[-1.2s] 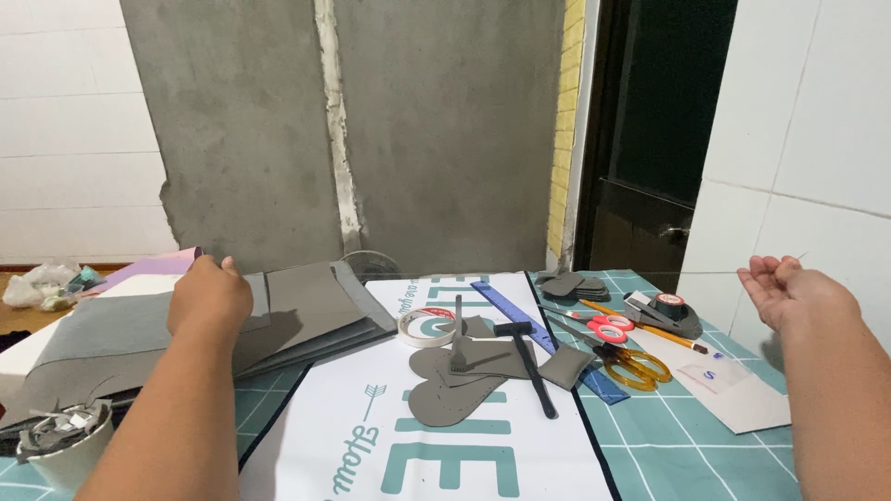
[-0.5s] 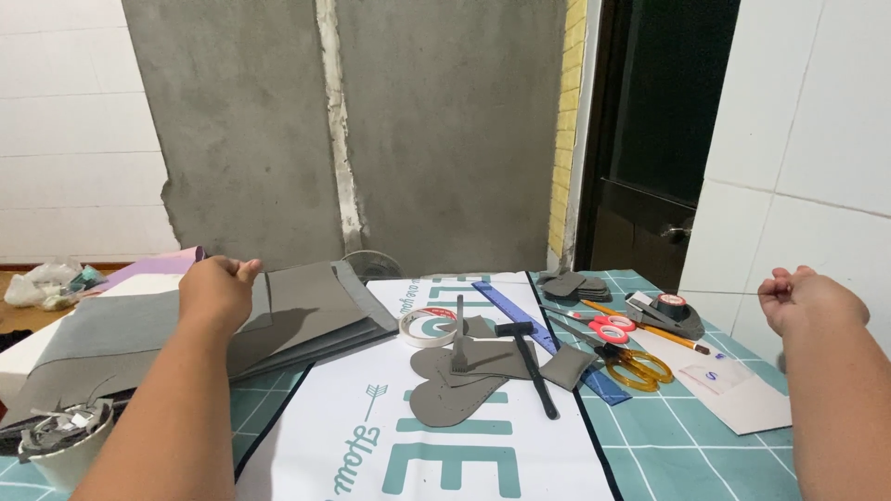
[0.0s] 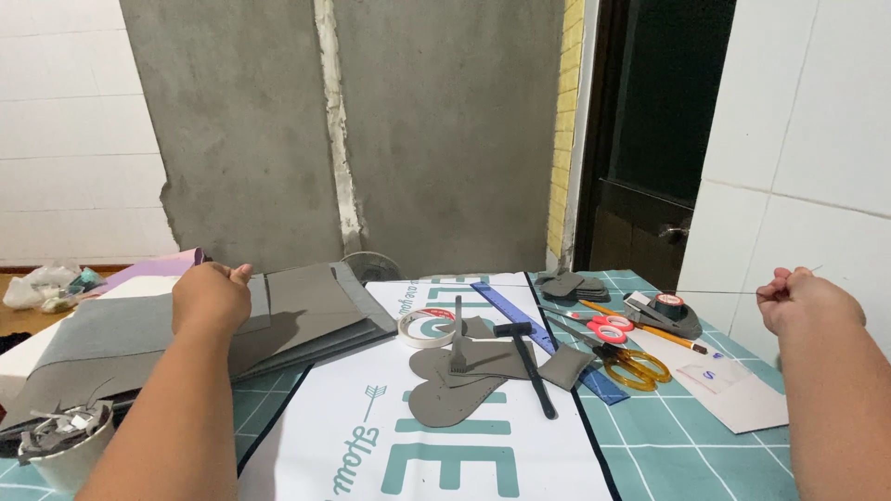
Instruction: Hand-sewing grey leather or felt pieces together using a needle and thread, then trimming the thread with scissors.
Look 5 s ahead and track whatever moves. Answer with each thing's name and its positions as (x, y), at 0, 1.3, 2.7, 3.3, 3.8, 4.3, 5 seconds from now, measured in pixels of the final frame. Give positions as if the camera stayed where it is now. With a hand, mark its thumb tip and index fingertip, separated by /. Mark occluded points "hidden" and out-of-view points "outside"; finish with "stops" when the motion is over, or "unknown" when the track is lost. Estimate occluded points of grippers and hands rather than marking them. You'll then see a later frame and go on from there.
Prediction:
thin dark sewing thread: (504, 284) (501, 275) (498, 274) (497, 275) (498, 280) (496, 278) (500, 311)
left hand: (239, 265)/(241, 284) (223, 259)/(234, 286) (200, 254)/(213, 282) (202, 255)/(216, 279) (211, 261)/(223, 286) (203, 261)/(214, 287) (254, 249)/(255, 271)
right hand: (799, 307)/(796, 275) (795, 270)/(790, 282) (775, 280)/(784, 281) (778, 280)/(762, 277) (807, 291)/(780, 308) (807, 298)/(785, 303) (745, 264)/(743, 264)

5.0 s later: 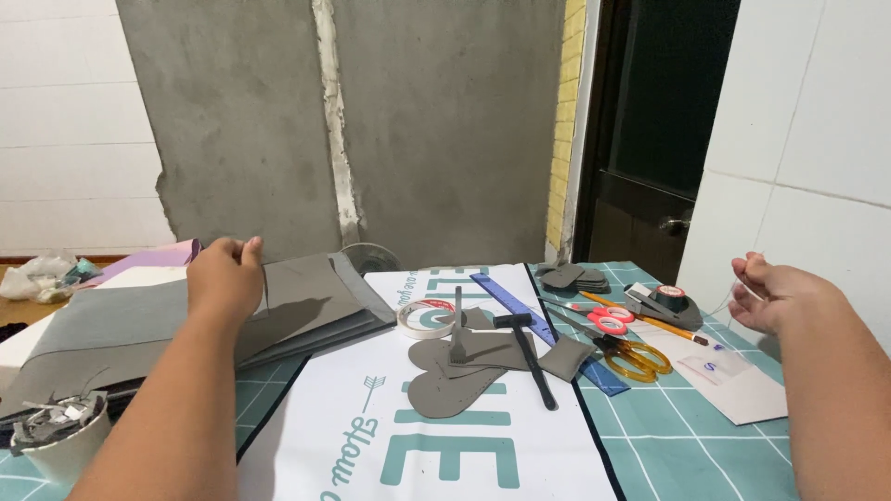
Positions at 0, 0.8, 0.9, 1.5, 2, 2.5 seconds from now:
thin dark sewing thread: (501, 303) (493, 276) stops
left hand: (251, 240)/(253, 262) (210, 250)/(216, 271) (210, 249)/(214, 267) (218, 248)/(228, 276) (210, 263)/(205, 280) (199, 306)/(202, 264)
right hand: (748, 256)/(746, 257) (776, 296)/(781, 265) (784, 298)/(784, 265) (777, 278)/(776, 263) (779, 285)/(778, 269) (775, 286)/(777, 265)

